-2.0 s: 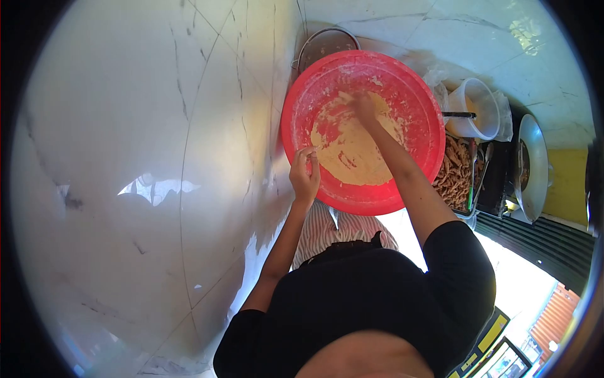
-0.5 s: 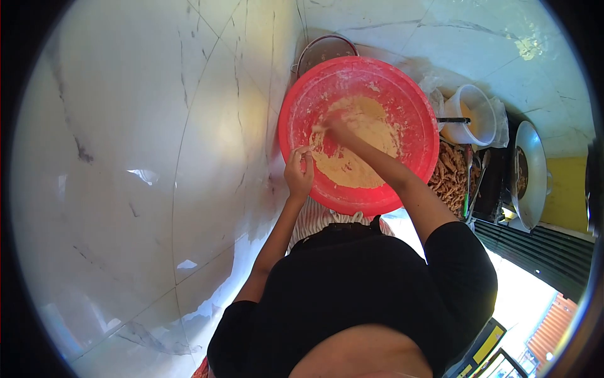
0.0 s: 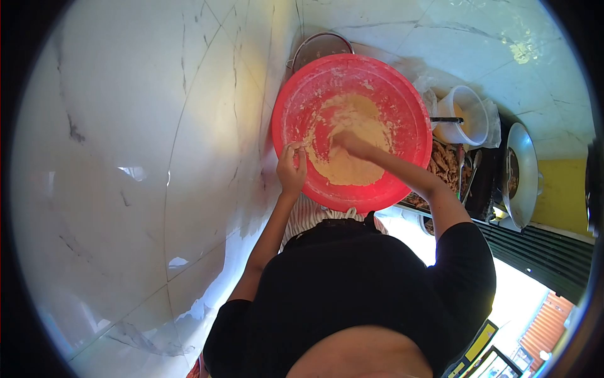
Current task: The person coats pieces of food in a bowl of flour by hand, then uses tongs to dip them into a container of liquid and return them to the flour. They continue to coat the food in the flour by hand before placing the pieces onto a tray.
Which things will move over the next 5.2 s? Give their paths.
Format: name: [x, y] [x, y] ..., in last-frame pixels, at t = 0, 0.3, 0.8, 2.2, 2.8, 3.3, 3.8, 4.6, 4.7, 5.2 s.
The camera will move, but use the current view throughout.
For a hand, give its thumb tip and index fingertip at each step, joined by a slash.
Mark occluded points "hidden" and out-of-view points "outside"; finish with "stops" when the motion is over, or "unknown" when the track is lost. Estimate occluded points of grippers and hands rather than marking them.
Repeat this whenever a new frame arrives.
right hand: [339, 149]/[333, 149] [347, 110]/[343, 107] [339, 150]/[336, 149] [346, 144]/[344, 139] [332, 160]/[331, 156] [333, 106]/[329, 102] [344, 159]/[345, 162] [336, 185]/[337, 182] [328, 186]/[335, 172] [327, 136]/[325, 133]

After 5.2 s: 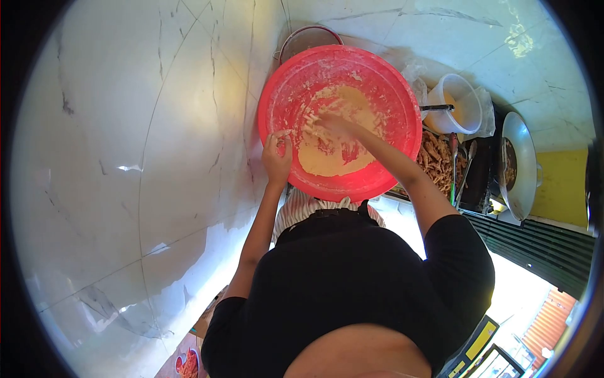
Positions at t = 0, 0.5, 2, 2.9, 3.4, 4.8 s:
right hand: [315, 126]/[313, 124] [300, 149]/[297, 134] [304, 134]/[307, 116] [319, 117]/[319, 104] [300, 125]/[303, 106] [321, 106]/[320, 106]

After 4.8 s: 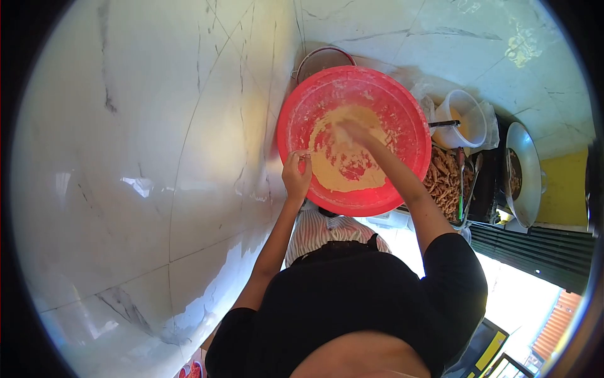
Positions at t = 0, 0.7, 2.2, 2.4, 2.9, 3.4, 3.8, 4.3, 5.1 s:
flour-coated chicken foot: hidden hidden [346, 156] [347, 153] [341, 144] [357, 149] [349, 145] [356, 153] [356, 151]
left hand: [307, 156]/[307, 152] [307, 157]/[308, 153] [316, 160]/[316, 154] [338, 162]/[334, 155] [347, 146]/[351, 154] [362, 160]/[361, 154] [354, 158]/[355, 156] [361, 166]/[356, 159] [358, 161]/[358, 157]
right hand: [335, 125]/[335, 124] [327, 165]/[316, 156] [350, 161]/[350, 150] [350, 162]/[350, 151] [360, 151]/[359, 140] [369, 142]/[359, 145] [370, 141]/[358, 137] [363, 143]/[354, 148] [364, 143]/[355, 152]

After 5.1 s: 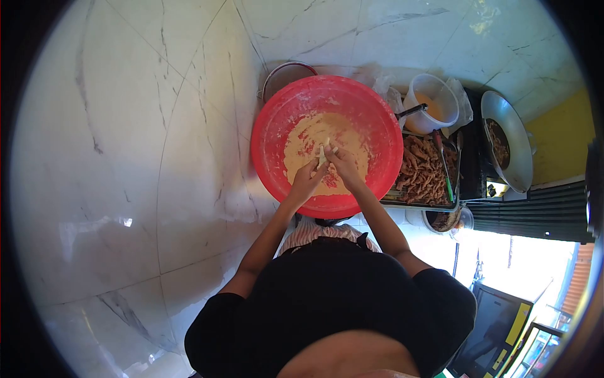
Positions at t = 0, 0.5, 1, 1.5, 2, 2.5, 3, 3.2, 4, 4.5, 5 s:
flour-coated chicken foot: [323, 155] [322, 158] [326, 161] [325, 159] [327, 161] [322, 155] [311, 153] [306, 151] [317, 156] [319, 162] hidden
left hand: [326, 164]/[327, 161] [325, 168]/[325, 166] [327, 170]/[326, 168] [326, 167]/[326, 167] [326, 167]/[326, 170] [310, 156]/[317, 164] [312, 157]/[319, 158] [301, 148]/[310, 148] [314, 153]/[321, 158] [319, 160]/[320, 166] [288, 163]/[287, 156]
right hand: [328, 146]/[322, 156] [328, 144]/[321, 153] [331, 143]/[323, 149] [324, 153]/[321, 160] [329, 147]/[326, 156] [329, 147]/[321, 148] [323, 155]/[318, 148] [314, 173]/[308, 166] [318, 169]/[314, 174] [321, 172]/[317, 178] [337, 149]/[335, 149]

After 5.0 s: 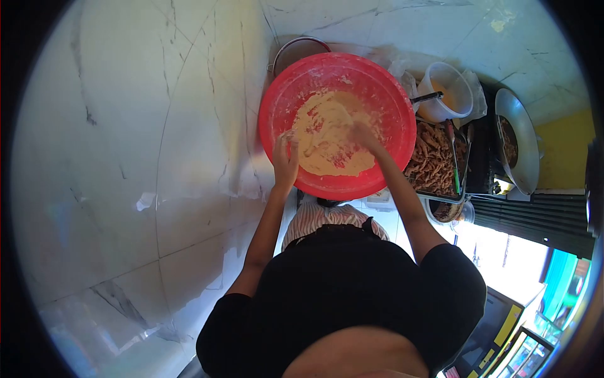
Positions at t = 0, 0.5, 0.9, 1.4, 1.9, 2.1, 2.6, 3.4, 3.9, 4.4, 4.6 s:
flour-coated chicken foot: hidden hidden hidden hidden hidden hidden hidden [321, 133] [331, 129] [335, 139] [334, 140]
left hand: [298, 139]/[298, 132] [289, 146]/[293, 143] [288, 146]/[292, 146] [289, 145]/[295, 147] [290, 147]/[295, 149] [290, 146]/[295, 148] [291, 147]/[295, 148] [324, 133]/[326, 136] [331, 127]/[333, 136] [338, 143]/[340, 152] [331, 146]/[333, 155]
right hand: [348, 129]/[346, 129] [307, 150]/[319, 153] [315, 140]/[320, 135] [324, 122]/[324, 114] [318, 135]/[313, 128] [314, 144]/[304, 140] [325, 171]/[329, 176] [332, 138]/[327, 145] [342, 127]/[336, 126] [347, 132]/[338, 138] [339, 136]/[334, 140]

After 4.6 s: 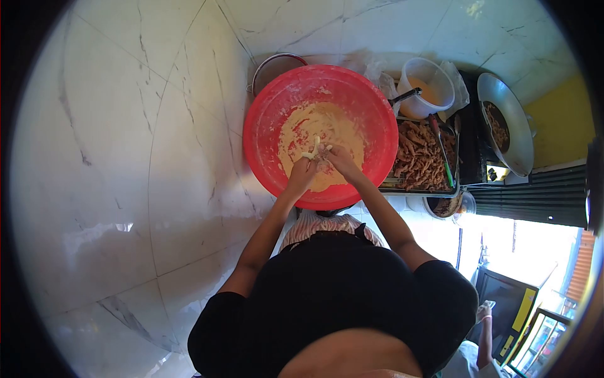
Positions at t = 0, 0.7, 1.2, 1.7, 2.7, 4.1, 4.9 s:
left hand: [314, 159]/[317, 167] [321, 159]/[324, 156] [321, 161]/[323, 160] [318, 161]/[323, 161] [323, 157]/[318, 157] [313, 154]/[321, 162] [309, 150]/[313, 159]
right hand: [320, 148]/[315, 152] [324, 134]/[317, 142] [327, 131]/[318, 140] [332, 129]/[318, 136] [332, 137]/[322, 143] [319, 155]/[316, 167] [311, 165]/[309, 170]

